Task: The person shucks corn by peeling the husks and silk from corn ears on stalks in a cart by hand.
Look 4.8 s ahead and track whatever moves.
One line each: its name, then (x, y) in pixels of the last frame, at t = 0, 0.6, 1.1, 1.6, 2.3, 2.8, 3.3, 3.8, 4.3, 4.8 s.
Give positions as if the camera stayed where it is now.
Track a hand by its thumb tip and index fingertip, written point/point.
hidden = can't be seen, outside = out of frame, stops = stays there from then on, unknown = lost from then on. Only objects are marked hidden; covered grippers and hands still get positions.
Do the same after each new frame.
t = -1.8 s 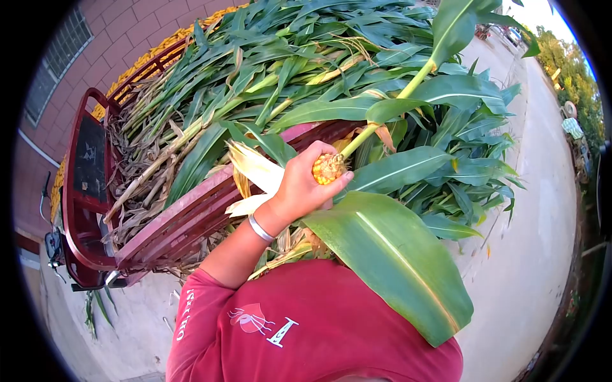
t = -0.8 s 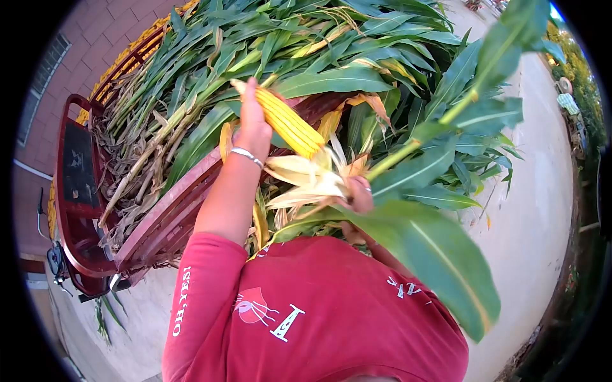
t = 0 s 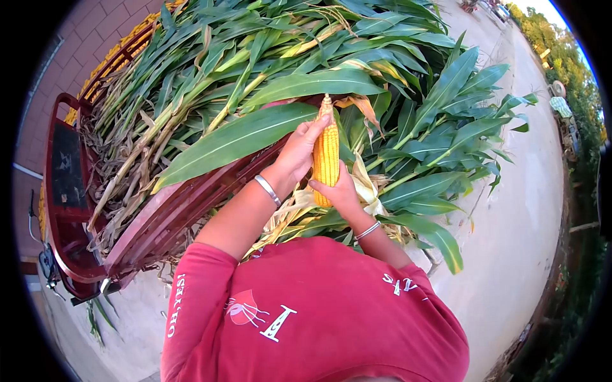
ear of corn: (326, 153) (387, 139) (389, 131) (359, 115) (415, 117) (368, 122) (403, 102) (317, 122) hidden hidden
left hand: (327, 116)/(327, 124) (331, 169)/(328, 167) (361, 195)/(364, 185) (363, 176)/(367, 174) (348, 212)/(344, 207) (332, 122)/(337, 129) (322, 193)/(315, 172) (289, 150)/(308, 117) (131, 25)/(124, 3) (233, 115)/(228, 111)
right hand: (310, 184)/(326, 158) (369, 153)/(374, 139) (362, 158)/(374, 138) (353, 144)/(372, 119) (403, 110)/(402, 113) (355, 126)/(353, 123) (389, 96)/(393, 97) (336, 119)/(326, 119) (271, 83)/(278, 85) (276, 82)/(281, 86)

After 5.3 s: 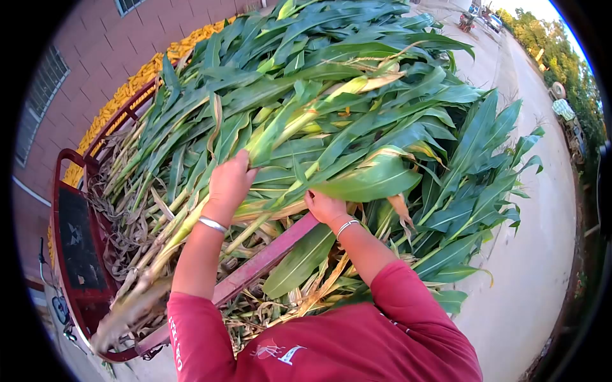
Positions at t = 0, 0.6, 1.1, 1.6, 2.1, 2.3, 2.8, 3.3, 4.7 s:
ear of corn: (365, 85) (370, 194) (419, 166) (530, 185) (469, 171) (463, 174) (463, 184) (465, 190) (448, 214)
leafy corn stalk: (282, 137) (301, 309) (355, 275) (432, 293) (419, 330) (427, 327) (435, 337) (426, 342) (379, 360)
left hand: (257, 168)/(246, 160) outside/(221, 374) (283, 367)/(274, 361) (308, 352)/(299, 344) (547, 357)/(562, 334) (577, 295)/(570, 278) unknown
right hand: (310, 193)/(316, 194) (354, 164)/(346, 159) (415, 238)/(408, 222) (528, 315)/(541, 272) (481, 326)/(525, 293) (483, 323)/(524, 296) (483, 335)/(523, 304) (482, 331)/(523, 302) (542, 331)/(534, 310)

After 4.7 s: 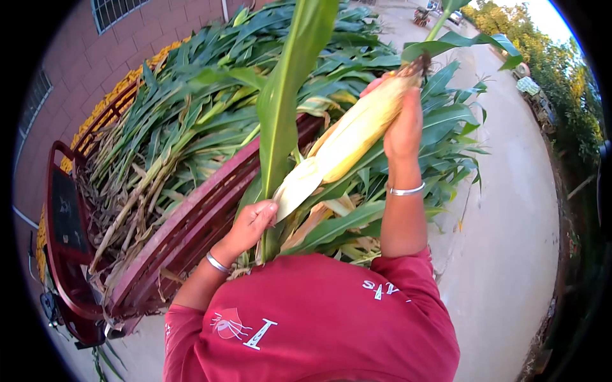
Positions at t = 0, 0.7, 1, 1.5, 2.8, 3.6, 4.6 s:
ear of corn: (363, 126) (370, 124) (364, 120) (361, 133) (349, 130) (336, 115) (316, 132)
leafy corn stalk: (292, 201) (313, 193) (310, 187) (307, 195) (286, 191) (290, 180) (280, 192)
left hand: (277, 205)/(271, 222) (393, 99)/(381, 79) (392, 82)/(381, 63) (387, 95)/(381, 82) (273, 201)/(269, 199) (375, 101)/(350, 74) (347, 128)/(328, 111)
right hand: (412, 86)/(387, 78) (413, 86)/(393, 67) (417, 80)/(381, 64) (417, 81)/(384, 56) (405, 88)/(383, 80) (384, 97)/(383, 103) (287, 178)/(313, 148)

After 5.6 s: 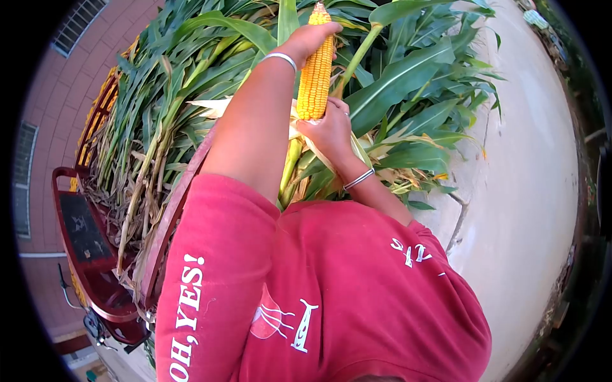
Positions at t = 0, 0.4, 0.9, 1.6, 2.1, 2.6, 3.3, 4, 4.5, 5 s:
ear of corn: (316, 67) (322, 76) (358, 79) (354, 137) (334, 150) (308, 112) (291, 154) (60, 88) hidden hidden
leafy corn stalk: (298, 148) (320, 140) (369, 107) stops
ear of corn: hidden hidden hidden hidden hidden hidden (159, 77) (196, 73) (201, 45) (218, 23)
leafy corn stalk: hidden hidden hidden hidden hidden hidden (136, 129) (161, 107) (153, 80) (135, 76)
left hand: (346, 29)/(337, 41) (332, 33)/(330, 46) (381, 85)/(372, 74) (345, 99)/(346, 100) (300, 81)/(303, 97) (261, 69)/(273, 78) (263, 160)/(287, 139) (160, 129)/(153, 120) (145, 111)/(136, 106) (86, 188)/(73, 159)
right hand: (303, 122)/(313, 105) (328, 127)/(340, 111) (382, 125)/(392, 105) (348, 136)/(338, 113) (333, 163)/(323, 145) (308, 97)/(289, 97) (352, 101)/(341, 108) (218, 89)/(227, 90) (220, 89)/(227, 90) (236, 61)/(230, 64)

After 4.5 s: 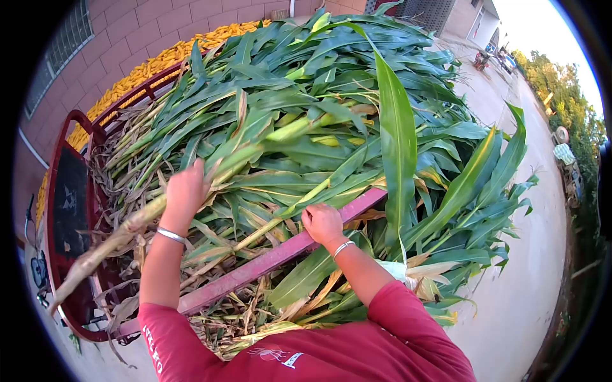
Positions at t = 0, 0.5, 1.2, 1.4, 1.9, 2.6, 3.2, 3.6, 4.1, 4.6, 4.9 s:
ear of corn: (301, 127) (383, 186) (444, 221) (498, 254) (454, 254) (448, 279) (452, 288) (465, 287) (463, 292) (422, 297) (415, 305)
leafy corn stalk: (239, 158) (317, 318) (341, 296) (406, 298) (408, 333) (397, 350) (396, 348) (407, 347) (419, 353) (375, 352) (365, 364)
left hand: (208, 182)/(200, 169) outside (262, 372)/(254, 365) (292, 355)/(289, 345) outside/(436, 381) (494, 335)/(500, 322) (457, 358)/(458, 356) (487, 352)/(489, 349) (473, 349)/(471, 348) (359, 363)/(355, 365) (408, 363)/(406, 346)
right hand: (306, 211)/(313, 216) (336, 186)/(326, 181) (448, 283)/(450, 259) (501, 344)/(522, 298) (434, 313)/(474, 292) (423, 326)/(468, 306) (422, 330)/(467, 308) (425, 337)/(468, 308) (487, 318)/(486, 304) (472, 301)/(458, 298) (470, 331)/(445, 313)

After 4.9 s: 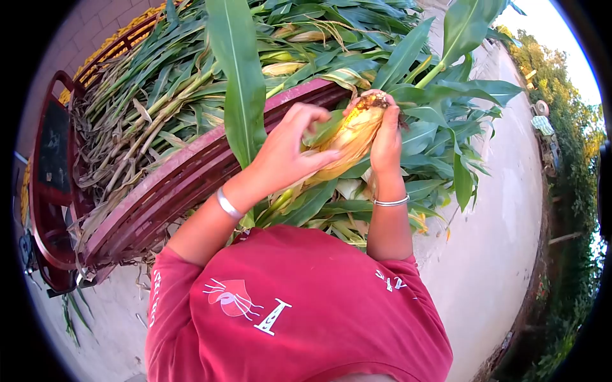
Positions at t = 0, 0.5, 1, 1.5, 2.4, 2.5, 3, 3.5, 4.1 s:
ear of corn: (351, 137) (329, 127) (322, 114) (314, 107) (297, 95) (300, 94) (260, 82) (285, 113) (294, 130)
leafy corn stalk: (301, 186) (296, 179) (305, 168) (293, 165) (282, 154) (286, 153) (282, 141) (313, 138) (317, 137)
left hand: (339, 154)/(327, 122) (333, 122)/(321, 105) (322, 139)/(317, 134) (274, 196)/(269, 199) (252, 104)/(246, 87) (273, 85)/(266, 61) (272, 53)/(267, 53) (300, 84)/(293, 79) (321, 109)/(309, 99)
right hand: (396, 106)/(364, 98) (352, 88)/(341, 75) (343, 80)/(328, 69) (309, 66)/(325, 59) (336, 61)/(313, 59) (340, 62)/(322, 60) (323, 79)/(314, 94) (309, 184)/(316, 169) (267, 183)/(289, 157)

